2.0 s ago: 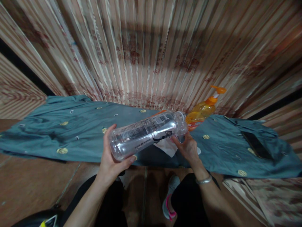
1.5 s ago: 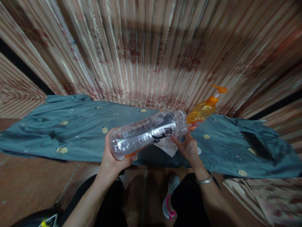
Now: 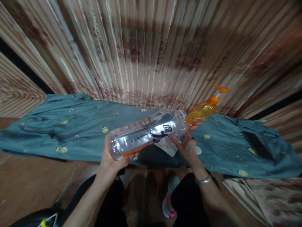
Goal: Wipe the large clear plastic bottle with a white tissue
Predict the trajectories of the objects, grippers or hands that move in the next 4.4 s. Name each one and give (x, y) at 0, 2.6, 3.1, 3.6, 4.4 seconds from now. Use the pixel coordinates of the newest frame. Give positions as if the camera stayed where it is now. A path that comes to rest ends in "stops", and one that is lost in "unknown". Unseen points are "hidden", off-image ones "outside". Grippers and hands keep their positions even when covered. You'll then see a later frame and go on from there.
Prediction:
large clear plastic bottle with silver and orange label: (145, 133) hidden hidden hidden (132, 131)

